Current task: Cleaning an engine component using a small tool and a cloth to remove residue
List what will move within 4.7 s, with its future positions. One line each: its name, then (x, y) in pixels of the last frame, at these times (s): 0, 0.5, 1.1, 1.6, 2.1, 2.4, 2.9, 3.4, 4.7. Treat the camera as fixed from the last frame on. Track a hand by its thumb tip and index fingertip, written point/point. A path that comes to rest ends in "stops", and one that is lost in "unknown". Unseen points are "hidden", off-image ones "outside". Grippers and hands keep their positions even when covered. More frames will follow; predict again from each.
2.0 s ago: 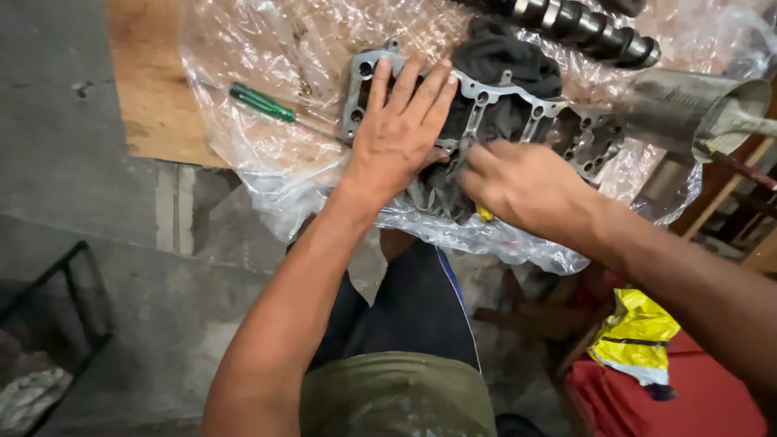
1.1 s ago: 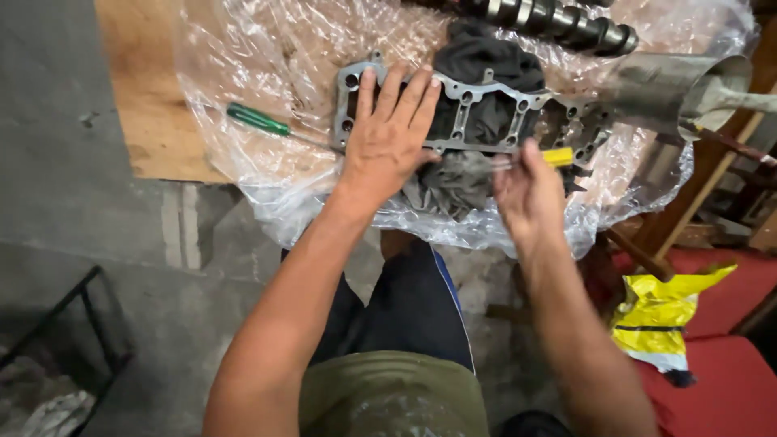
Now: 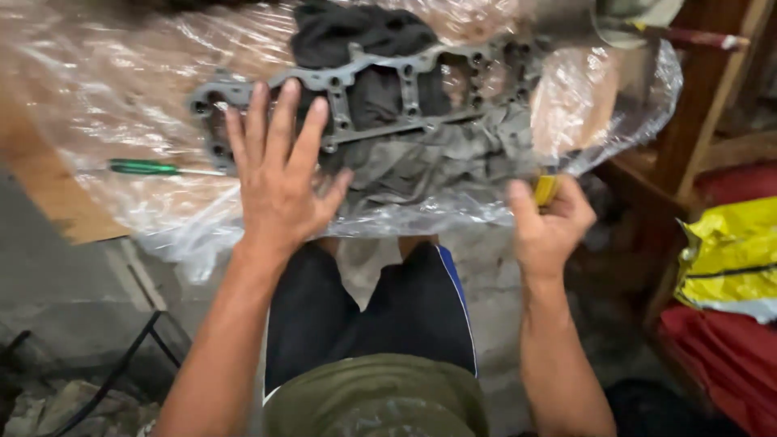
yellow-handled screwdriver: (546, 182) (522, 165) (479, 169) (462, 150) (469, 130) (468, 121) (472, 114) hidden (419, 170)
light gray rag: (437, 168) (411, 185) (405, 153) (396, 151) stops
left hand: (350, 164)/(323, 104) (427, 205)/(415, 194) (374, 139)/(367, 127) (391, 133)/(373, 101) (395, 156)/(387, 62) (389, 138)/(386, 58) (391, 135)/(385, 54) (407, 148)/(384, 56) (400, 146)/(379, 55)
right hand: (517, 181)/(536, 209) (494, 181)/(515, 182) (467, 170)/(466, 159) (458, 152)/(461, 136) (467, 129)/(464, 116) (457, 120)/(451, 111) (461, 112)/(459, 101) (407, 132)/(403, 113) (411, 168)/(413, 158)

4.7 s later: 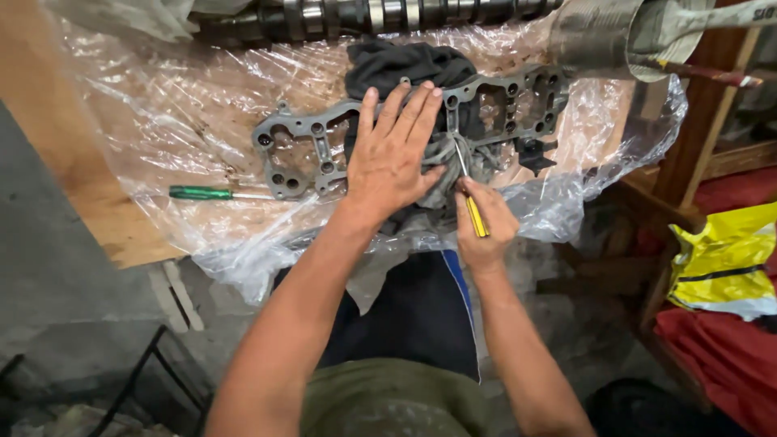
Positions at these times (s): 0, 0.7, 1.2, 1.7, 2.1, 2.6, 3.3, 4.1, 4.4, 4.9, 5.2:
yellow-handled screwdriver: (470, 194) (452, 159) (523, 175) (533, 162) (516, 137) (537, 148) (528, 143) (512, 124) (486, 130) (487, 182) (520, 157)
light gray rag: (449, 170) (449, 170) (456, 176) (464, 163) (460, 145) (459, 147) (459, 147) (459, 147) (447, 139) (444, 184) (451, 148)
left hand: (446, 171)/(436, 92) (432, 165)/(436, 94) (451, 157)/(441, 131) (460, 117)/(454, 88) (440, 115)/(438, 104) (418, 122)/(420, 104) (441, 125)/(438, 91) (408, 94)/(408, 77) (427, 125)/(439, 111) (428, 187)/(440, 175) (434, 157)/(430, 137)
right hand: (461, 193)/(465, 183) (439, 152)/(460, 150) (538, 168)/(524, 164) (515, 150)/(520, 146) (495, 128)/(504, 117) (527, 140)/(524, 132) (530, 129)/(520, 125) (494, 121)/(501, 110) (459, 120)/(464, 113) (459, 189)/(468, 168) (494, 135)/(511, 120)

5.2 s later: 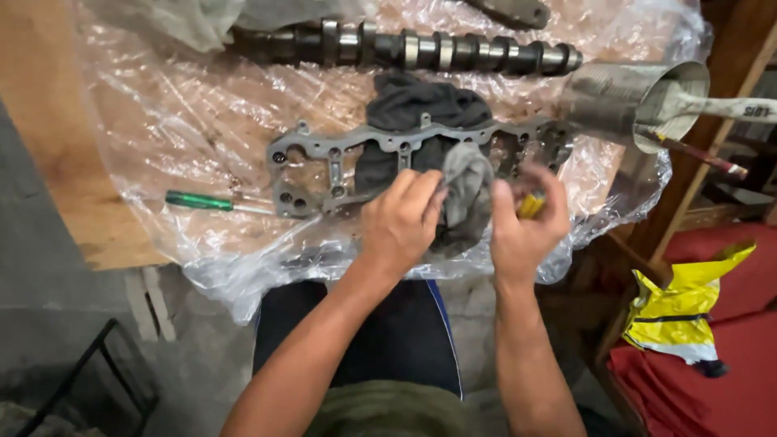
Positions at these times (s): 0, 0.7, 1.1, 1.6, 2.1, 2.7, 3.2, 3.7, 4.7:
yellow-handled screwdriver: (529, 205) (497, 192) (520, 153) (507, 184) (535, 131) (472, 203) (535, 244) (564, 286) (519, 190)
light gray rag: (464, 188) (457, 180) (457, 180) (457, 180) (457, 180) (457, 180) (457, 180) (456, 212) (470, 175)
left hand: (447, 194)/(445, 174) (429, 132)/(435, 116) (439, 134)/(450, 122) (446, 134)/(453, 122) (436, 132)/(452, 120) (441, 139)/(450, 126) (445, 146)/(460, 131) (491, 231)/(496, 223) (464, 182)/(473, 162)
right hand: (506, 181)/(525, 170) (485, 187)/(489, 171) (494, 142)/(497, 146) (516, 174)/(503, 175) (510, 129)/(505, 134) (474, 201)/(477, 193) (535, 236)/(529, 237) (557, 279)/(544, 269) (499, 179)/(498, 173)

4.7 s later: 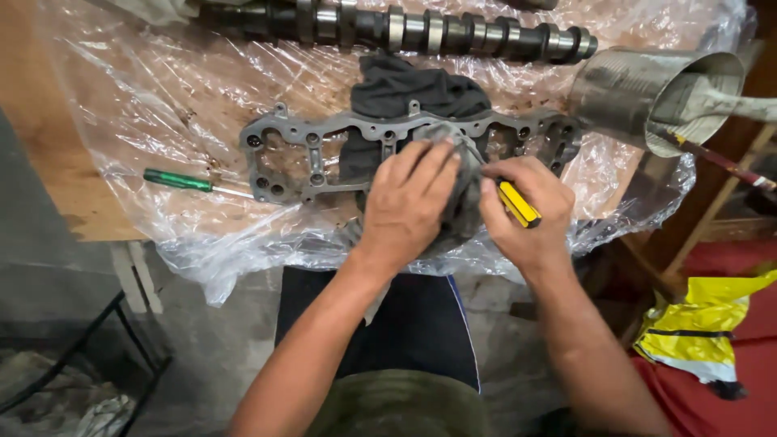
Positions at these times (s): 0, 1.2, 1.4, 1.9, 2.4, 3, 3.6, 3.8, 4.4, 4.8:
yellow-handled screwdriver: (504, 189) (539, 87) (527, 151) (502, 173) (477, 195) (512, 211) (483, 157) (530, 191) (517, 316) (634, 314)
light gray rag: (452, 170) (431, 188) (431, 188) (431, 188) (431, 188) (431, 188) (431, 188) (431, 188) (474, 215) (562, 268)
left hand: (447, 177)/(457, 156) (414, 157)/(402, 107) (422, 151)/(409, 109) (424, 152)/(411, 111) (423, 158)/(410, 108) (424, 156)/(410, 108) (424, 157)/(412, 108) (418, 155)/(413, 111) (455, 207)/(452, 189) (604, 312)/(589, 294)
right hand: (483, 176)/(482, 169) (491, 93)/(500, 96) (517, 146)/(513, 144) (452, 150)/(455, 146) (479, 204)/(475, 199) (526, 198)/(474, 183) (455, 150)/(456, 146) (534, 176)/(525, 176) (548, 325)/(515, 304) (667, 327)/(655, 303)

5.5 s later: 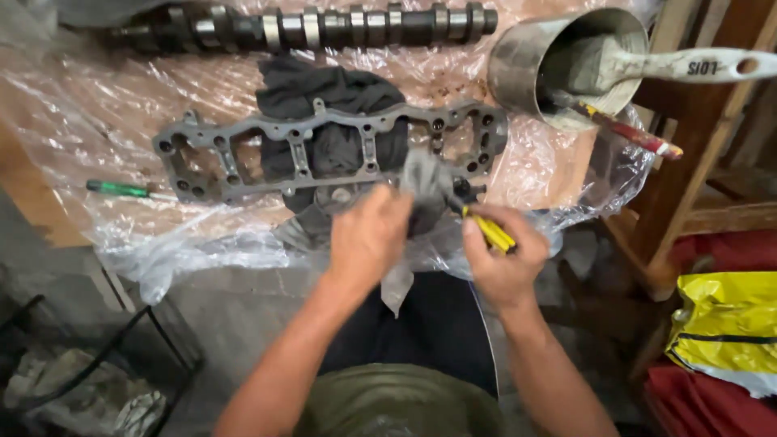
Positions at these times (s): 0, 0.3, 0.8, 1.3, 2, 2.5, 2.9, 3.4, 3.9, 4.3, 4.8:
yellow-handled screwdriver: (478, 221) (471, 253) (561, 267) (554, 194) (508, 182) (510, 170) stops
light gray rag: (419, 194) (390, 212) (435, 209) (386, 209) stops
ladder-shaped metal engine frame: (334, 151) (334, 151) (334, 151) (334, 151) (334, 151) (319, 147) (339, 143) (346, 143) (337, 166) (193, 150) (186, 142)
left hand: (399, 218)/(408, 205) (370, 236)/(370, 227) (434, 234)/(438, 221) (406, 226)/(404, 211) (360, 172)/(353, 107) (402, 132)/(419, 94) (411, 135)/(422, 98) (427, 135)/(424, 94) (404, 151)/(427, 114) (321, 127)/(324, 120) (291, 182)/(299, 89)
right hand: (471, 219)/(474, 211) (469, 248)/(469, 246) (569, 268)/(573, 265) (545, 194)/(561, 184) (514, 166)/(526, 143) (453, 204)/(468, 184) (424, 254)/(418, 245) (385, 242)/(399, 206) (388, 235)/(402, 212) (389, 240)/(398, 213) (440, 239)/(435, 237)

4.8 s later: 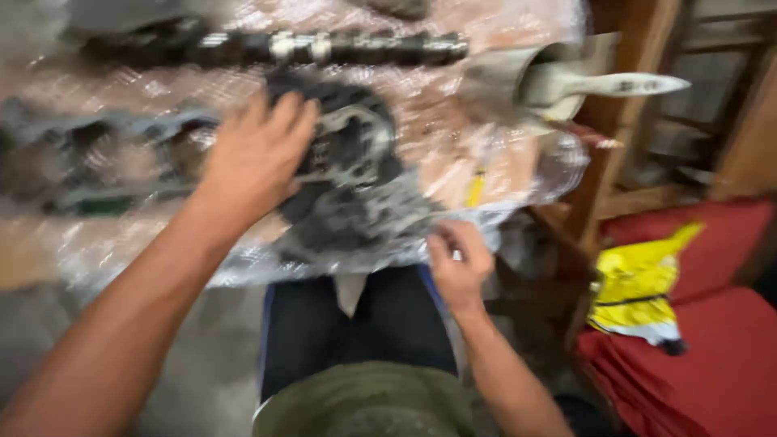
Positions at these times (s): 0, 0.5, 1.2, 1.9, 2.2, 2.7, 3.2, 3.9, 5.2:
ladder-shaped metal engine frame: (188, 154) (208, 151) (194, 154) (180, 153) stops
red-handled paintbrush: (577, 131) (550, 107) (580, 88) (596, 127) (584, 169) (355, 157) (350, 165) (350, 178) (406, 152)
left hand: (294, 191)/(313, 102) (299, 188)/(282, 100) (293, 188)/(276, 100) (306, 190)/(284, 101) (308, 185)/(279, 97) (302, 185)/(277, 100) (305, 187)/(278, 103) stops
right hand: (437, 234)/(434, 232) (557, 117)/(556, 109) (569, 77)/(559, 66) (619, 122)/(597, 114) (619, 185)/(598, 182) (369, 157)/(360, 153) (349, 152)/(351, 161) (350, 167)/(349, 175) (419, 151)/(410, 150)

